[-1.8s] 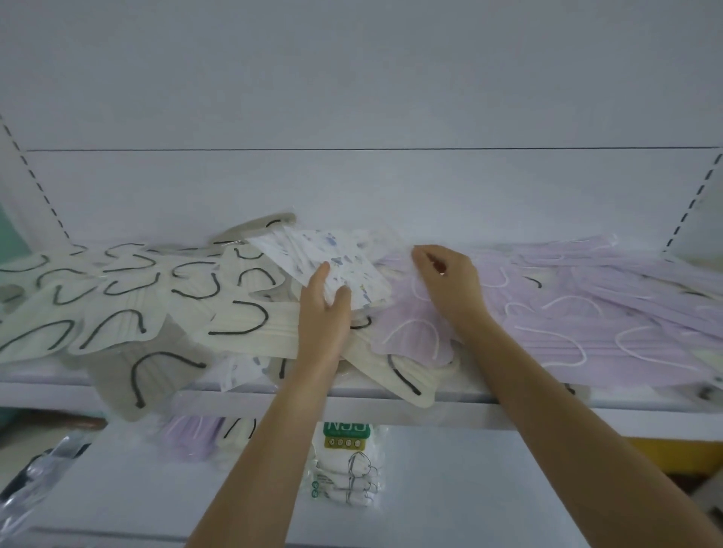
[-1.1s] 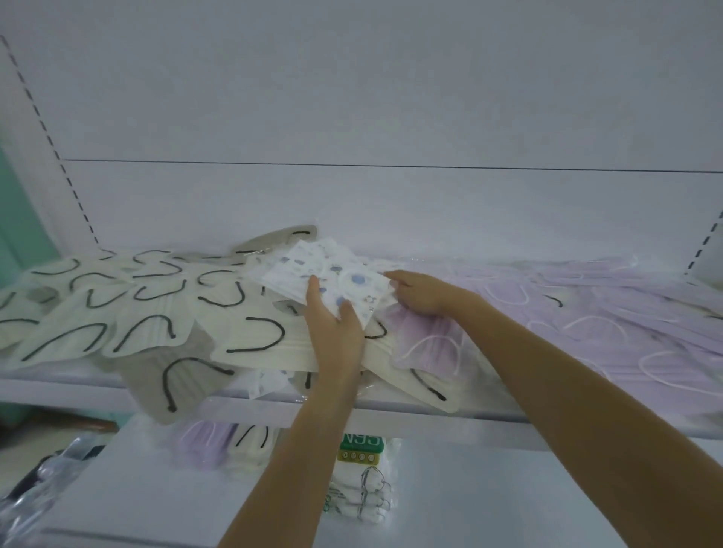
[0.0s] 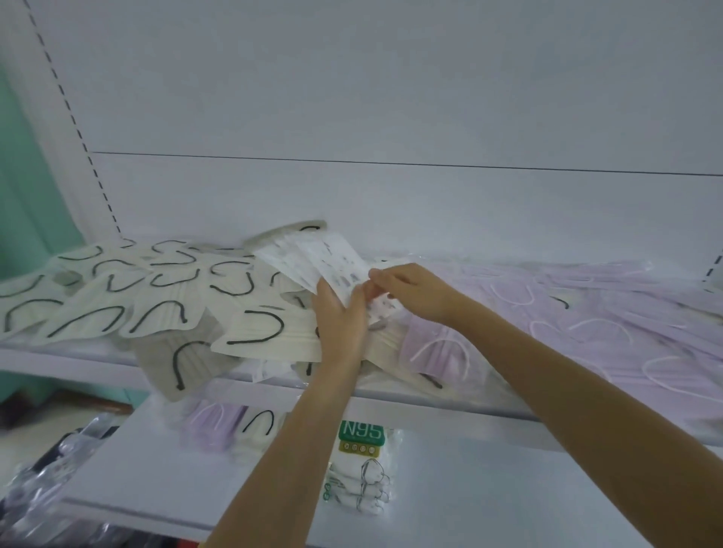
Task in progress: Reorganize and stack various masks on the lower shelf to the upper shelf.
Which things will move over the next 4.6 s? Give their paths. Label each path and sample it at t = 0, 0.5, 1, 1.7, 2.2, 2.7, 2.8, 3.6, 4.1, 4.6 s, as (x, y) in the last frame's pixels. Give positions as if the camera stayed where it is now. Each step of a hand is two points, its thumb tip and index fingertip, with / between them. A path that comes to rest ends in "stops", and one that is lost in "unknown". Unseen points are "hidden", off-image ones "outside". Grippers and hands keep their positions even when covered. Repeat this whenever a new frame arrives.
bunch of white patterned masks: (325, 267) (333, 276) (331, 278) (404, 252) (444, 226) (101, 519) outside (122, 434) (163, 392) (161, 387)
left hand: (362, 283)/(343, 272) (353, 298)/(325, 263) (348, 296)/(322, 264) (391, 293)/(358, 240) (426, 256)/(409, 227) (105, 545)/(84, 484) outside (103, 464)/(113, 450) (157, 390)/(161, 375) (162, 409)/(173, 388)
right hand: (368, 272)/(360, 298) (402, 291)/(404, 283) (434, 228)/(430, 231) (420, 269)/(422, 251) (455, 250)/(458, 226) (134, 530)/(144, 480) outside (136, 450)/(151, 437) (160, 404)/(178, 388) (172, 399)/(178, 387)

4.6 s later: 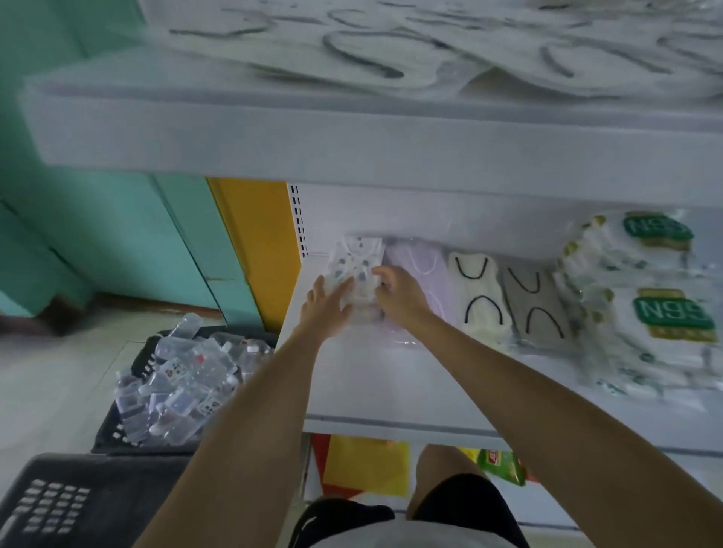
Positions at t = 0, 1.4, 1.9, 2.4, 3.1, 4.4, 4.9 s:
left hand: (350, 301)/(349, 275) (441, 441)/(492, 337) outside outside outside outside outside
right hand: (382, 286)/(374, 272) (720, 22)/outside (598, 109)/(561, 89) (472, 105)/outside unknown

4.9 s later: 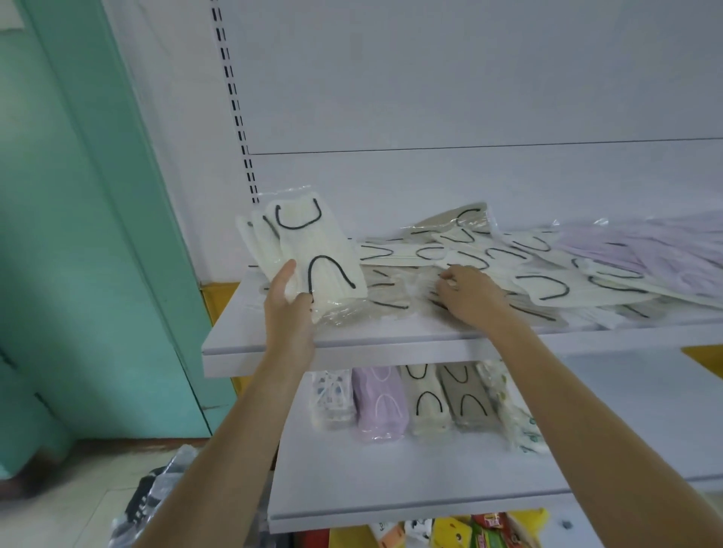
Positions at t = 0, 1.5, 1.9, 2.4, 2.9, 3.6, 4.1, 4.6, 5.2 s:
bunch of cream masks with black loops: (307, 251) (232, 226) (238, 234) (269, 223) (260, 235) (269, 223) (259, 194) (442, 255) (524, 275)
left hand: (304, 300)/(294, 257) (243, 268)/(205, 233) (244, 269)/(230, 242) (278, 237)/(261, 227) (264, 271)/(247, 237) (277, 255)/(259, 230) (260, 241)/(243, 204) (419, 291)/(406, 224) (474, 289)/(466, 256)
right hand: (439, 281)/(440, 280) (321, 277)/(324, 258) (315, 275)/(323, 261) (311, 229)/(320, 244) (347, 258)/(351, 253) (290, 262)/(288, 267) (311, 288)/(317, 284) (465, 260)/(465, 232) (576, 254)/(556, 257)

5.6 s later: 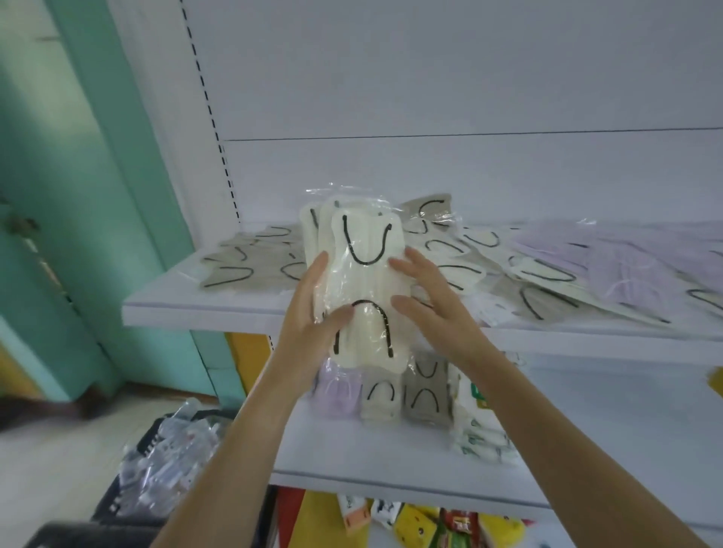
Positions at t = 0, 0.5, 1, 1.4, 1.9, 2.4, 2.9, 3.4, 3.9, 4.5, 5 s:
bunch of cream masks with black loops: (361, 282) (288, 437) (343, 425) (381, 380) stops
bunch of cream masks with black loops: hidden (419, 266) (419, 266) (419, 266) (419, 266) (419, 266) (419, 266) (419, 266) (422, 239) (382, 218) (396, 220)
left hand: (355, 306)/(333, 250) (281, 463)/(272, 413) (325, 437)/(320, 400) (354, 391)/(354, 373) (345, 391)/(342, 373) (343, 389)/(340, 369) (294, 427)/(309, 400) (296, 315)/(322, 290) (419, 245)/(416, 234) (369, 239)/(369, 211) (410, 207)/(395, 215)
right hand: (388, 296)/(382, 261) (303, 463)/(316, 413) (362, 462)/(367, 435) (396, 391)/(403, 374) (391, 395)/(393, 386) (401, 392)/(400, 371) (258, 386)/(253, 371) (403, 287)/(431, 266) (425, 267)/(426, 271) (437, 266)/(438, 249) (432, 230)/(423, 230)

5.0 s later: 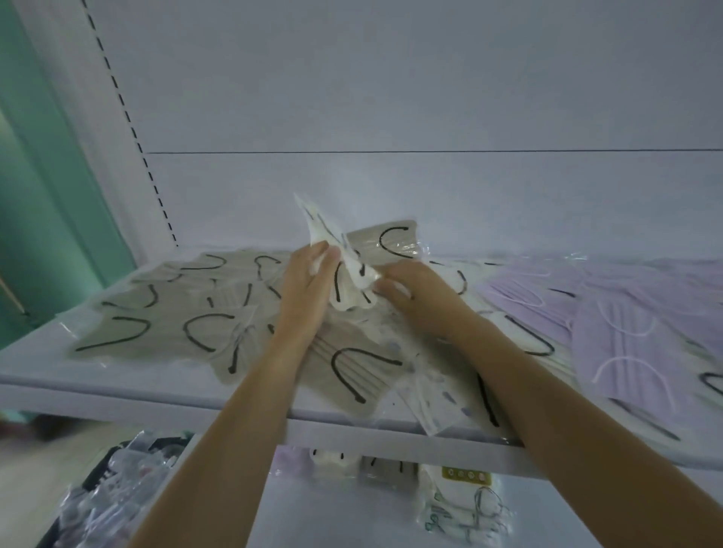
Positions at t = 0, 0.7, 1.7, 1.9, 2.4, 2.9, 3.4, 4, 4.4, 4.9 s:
bunch of cream masks with black loops: (339, 258) (361, 232) (362, 259) (354, 270) (354, 267) (354, 265) (360, 260) (365, 268) (362, 266) (366, 257)
left hand: (345, 249)/(334, 254) (329, 273)/(343, 232) (347, 289)/(352, 256) (336, 291)/(340, 265) (337, 289)/(340, 266) (338, 291)/(341, 265) (343, 266)/(362, 275) (344, 287)/(342, 259) (350, 279)/(352, 263) (367, 274)/(358, 262)
right hand: (377, 276)/(370, 273) (439, 296)/(434, 270) (455, 293)/(456, 279) (448, 290)/(440, 281) (425, 293)/(448, 293) (431, 291)/(454, 296) (409, 278)/(394, 274) (468, 290)/(486, 288) (490, 280)/(483, 277) (409, 294)/(397, 296)

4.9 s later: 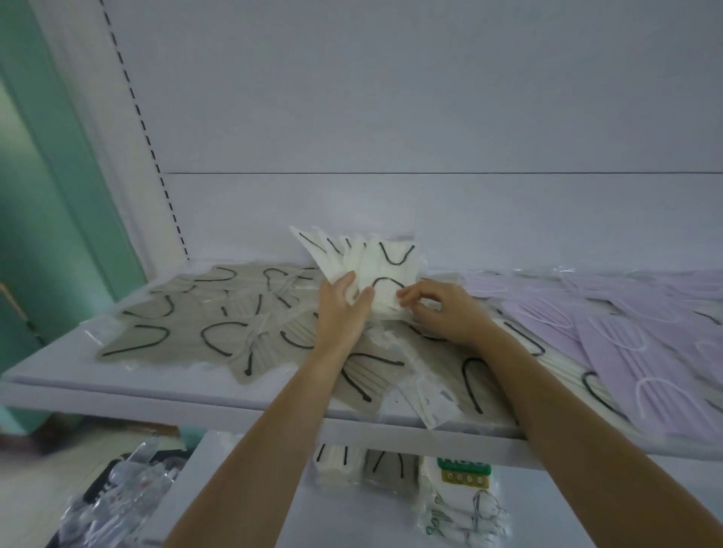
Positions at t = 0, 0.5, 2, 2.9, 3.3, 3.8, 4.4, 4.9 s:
bunch of cream masks with black loops: (368, 269) (403, 241) (322, 242) (313, 479) (340, 433) (339, 430) (333, 429) (333, 429)
left hand: (371, 284)/(362, 273) (369, 294)/(346, 245) (296, 283)/(261, 224) (297, 509)/(292, 459) (323, 459)/(325, 457) (323, 456)/(324, 442) (290, 536)/(315, 496) (497, 441)/(493, 395)
right hand: (409, 303)/(398, 305) (428, 268)/(425, 247) (349, 257)/(366, 209) (332, 536)/(348, 493) (345, 460)/(360, 437) (357, 469)/(366, 437) (256, 462)/(253, 419) (603, 430)/(595, 396)

